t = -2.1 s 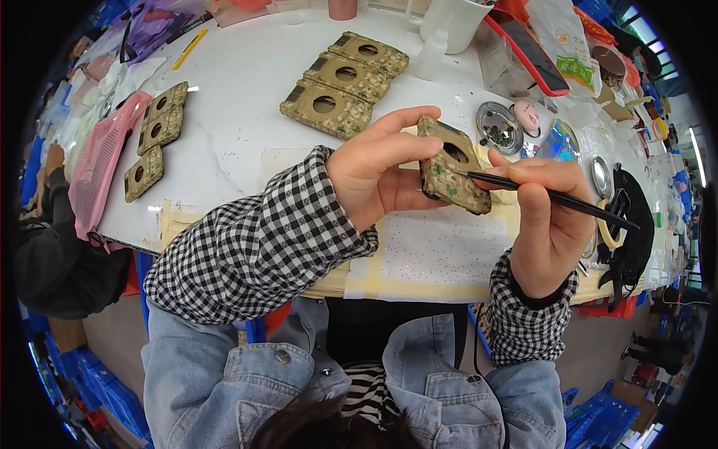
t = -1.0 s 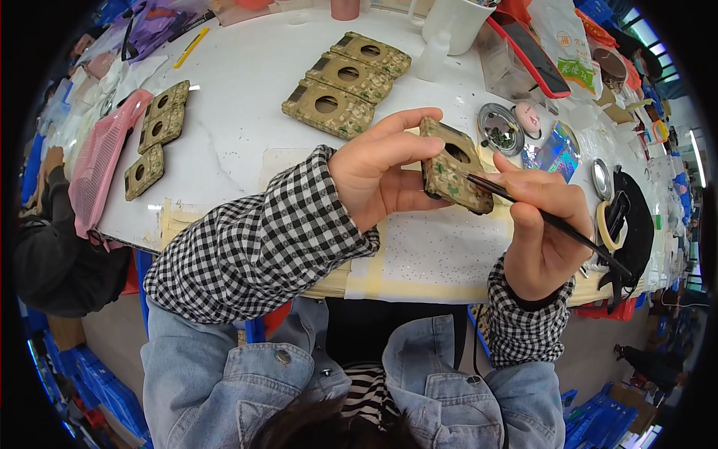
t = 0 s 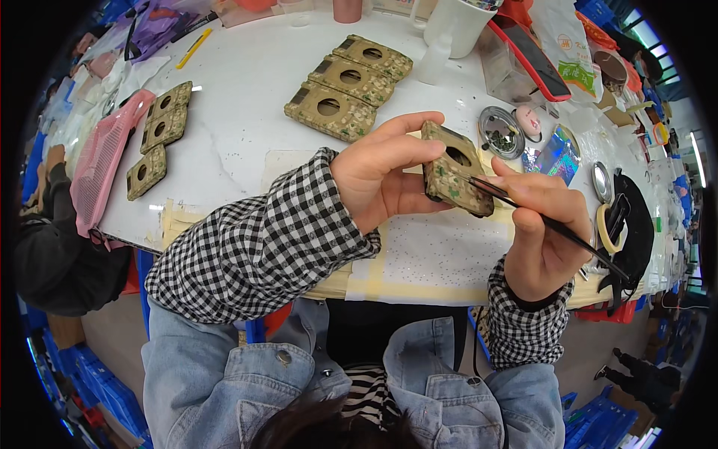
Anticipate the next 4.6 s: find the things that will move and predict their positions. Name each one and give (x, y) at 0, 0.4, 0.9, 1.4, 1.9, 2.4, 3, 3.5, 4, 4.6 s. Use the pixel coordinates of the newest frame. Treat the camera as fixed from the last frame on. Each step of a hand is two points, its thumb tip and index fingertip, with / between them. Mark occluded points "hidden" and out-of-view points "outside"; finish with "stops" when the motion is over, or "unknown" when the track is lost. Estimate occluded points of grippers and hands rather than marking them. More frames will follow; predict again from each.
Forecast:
black tweezers: (550, 221) (547, 220) (546, 220) (583, 235) (543, 222) (551, 210) (575, 213) (554, 212) (543, 234) (545, 232)
thin glue applicator stick: hidden hidden hidden (507, 188) (512, 185) (509, 186) (540, 179) (503, 186) hidden hidden
right hand: (501, 212)/(511, 190) (500, 210)/(509, 189) (498, 210)/(508, 187) (561, 198)/(562, 188) (521, 192)/(533, 181) (524, 182)/(519, 175) (551, 179)/(550, 175) (523, 184)/(552, 156) (496, 223)/(506, 191) unknown

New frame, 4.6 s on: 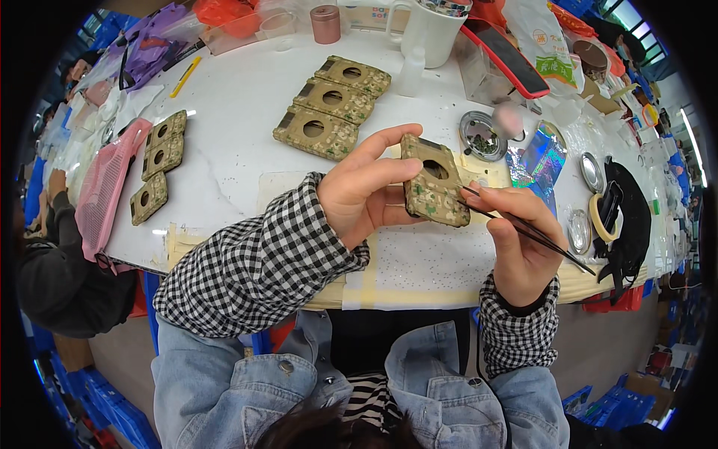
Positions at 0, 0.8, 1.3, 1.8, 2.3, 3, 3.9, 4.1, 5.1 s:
camouflage phone case: (434, 182) (435, 184) (435, 183) (435, 183) (436, 185) (433, 170) (440, 190) (441, 219) (423, 174)
black tweezers: (525, 229) (527, 227) (523, 226) (523, 226) (525, 226) (532, 249) (541, 235) (527, 242) (528, 220)
left hand: (411, 159)/(419, 136) (419, 161)/(420, 138) (414, 159)/(421, 138) (418, 161)/(420, 139) (418, 162)/(420, 138) (426, 178)/(403, 117) (426, 177)/(437, 163) (435, 185)/(442, 205) (404, 143)/(420, 138)

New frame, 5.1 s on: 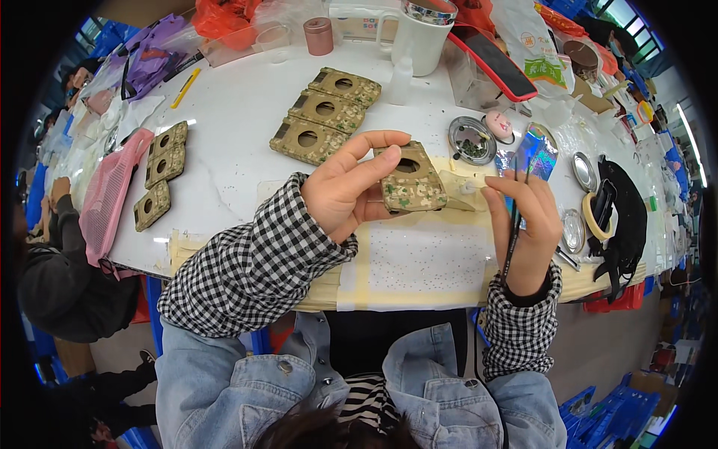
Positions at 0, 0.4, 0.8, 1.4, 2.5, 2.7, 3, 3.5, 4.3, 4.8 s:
camouflage phone case: (411, 177) (416, 189) (418, 192) (420, 192) (412, 181) (413, 181) stops
black tweezers: (516, 219) (520, 212) (506, 208) (508, 207) (494, 272) (493, 263) (489, 266) (489, 266) (490, 265) (505, 260)
thin glue applicator stick: (479, 185) (476, 197) (459, 195) (462, 195) (472, 191) stops
left hand: (391, 149)/(407, 143) (397, 158)/(414, 152) (402, 161)/(417, 156) (403, 161)/(419, 156) (397, 150)/(414, 152) (396, 151)/(413, 154) (397, 153)/(413, 154) stops
right hand: (491, 191)/(502, 183) (490, 191)/(489, 183) (473, 192)/(473, 185) (480, 189)/(477, 185) (470, 279)/(470, 262) (467, 268)/(468, 261) (461, 270)/(464, 265) (460, 270)/(462, 265) (460, 269)/(462, 264) (480, 259)/(482, 255)

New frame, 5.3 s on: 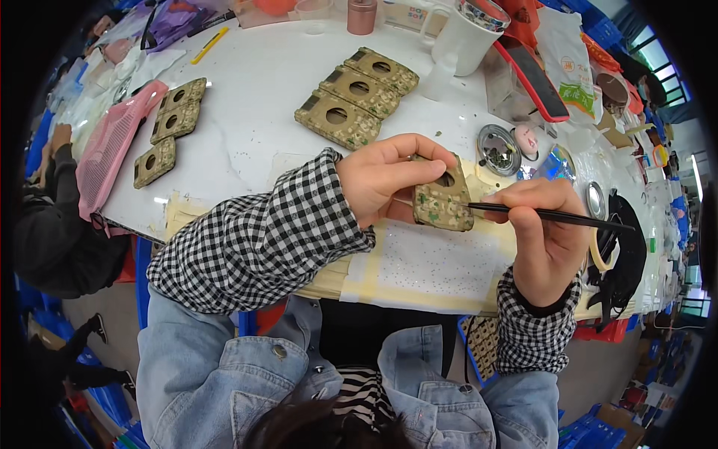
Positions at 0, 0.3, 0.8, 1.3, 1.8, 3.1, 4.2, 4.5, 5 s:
black tweezers: (547, 214) (541, 216) (538, 218) (538, 219) hidden (555, 222) (557, 252) (532, 228) (530, 228)
thin glue applicator stick: hidden hidden hidden hidden hidden hidden (503, 214) (485, 208) (484, 207)
right hand: (505, 211)/(507, 202) (495, 214)/(498, 204) (490, 214)/(494, 204) (486, 217)/(494, 205) unknown

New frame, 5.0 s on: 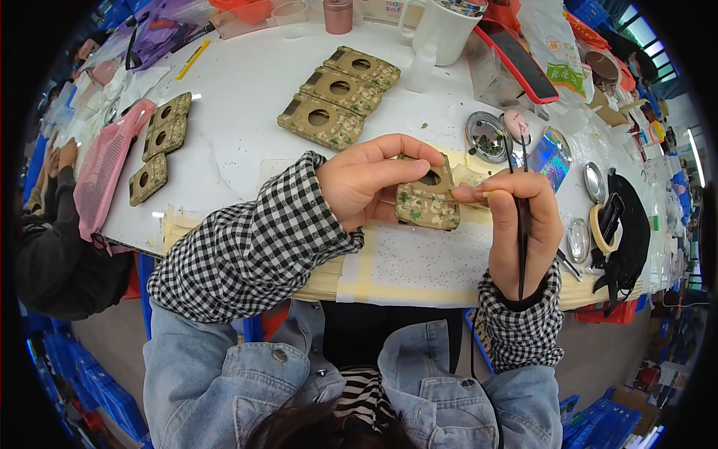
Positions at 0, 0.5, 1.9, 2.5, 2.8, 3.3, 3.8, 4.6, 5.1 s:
black tweezers: (522, 213) (546, 215) (490, 283) (490, 284) (497, 284) (551, 238) (533, 232) (527, 235) (528, 237)
thin glue applicator stick: (473, 195) (489, 190) stops
right hand: (492, 191)/(489, 186) (530, 178)/(536, 177) (464, 276)/(460, 269) (462, 277)/(459, 270) (473, 275)/(466, 270) (529, 228)/(512, 214) (497, 223)/(485, 208) (490, 227)/(480, 207) (488, 231)/(480, 210)

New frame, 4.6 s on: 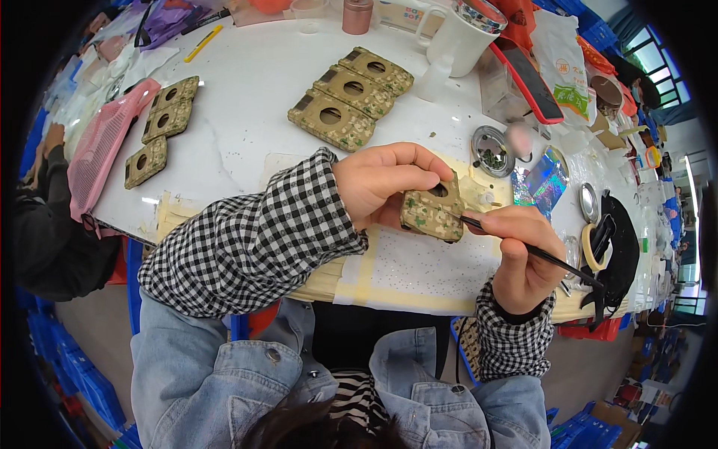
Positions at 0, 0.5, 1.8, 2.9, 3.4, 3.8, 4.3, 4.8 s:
camouflage phone case: (433, 204) (433, 205) (434, 206) (429, 206) (429, 206) (429, 207) (427, 177) (433, 174)
black tweezers: (531, 249) (531, 251) (572, 248) (530, 233) (528, 231) (532, 230) (518, 230) (485, 285)
left hand: (435, 177)/(447, 177) (435, 179)/(447, 179) (433, 179)/(444, 179) (434, 178)/(447, 177) (436, 178)/(449, 177) (435, 178)/(448, 179) (423, 151)/(438, 151) (427, 145)/(441, 137)
right hand: (497, 240)/(487, 219) (494, 244)/(487, 222) (560, 229)/(551, 215) (511, 203)/(498, 198) (506, 203)/(496, 200) (518, 201)/(506, 198) (507, 194)/(516, 189) (452, 286)/(459, 262)

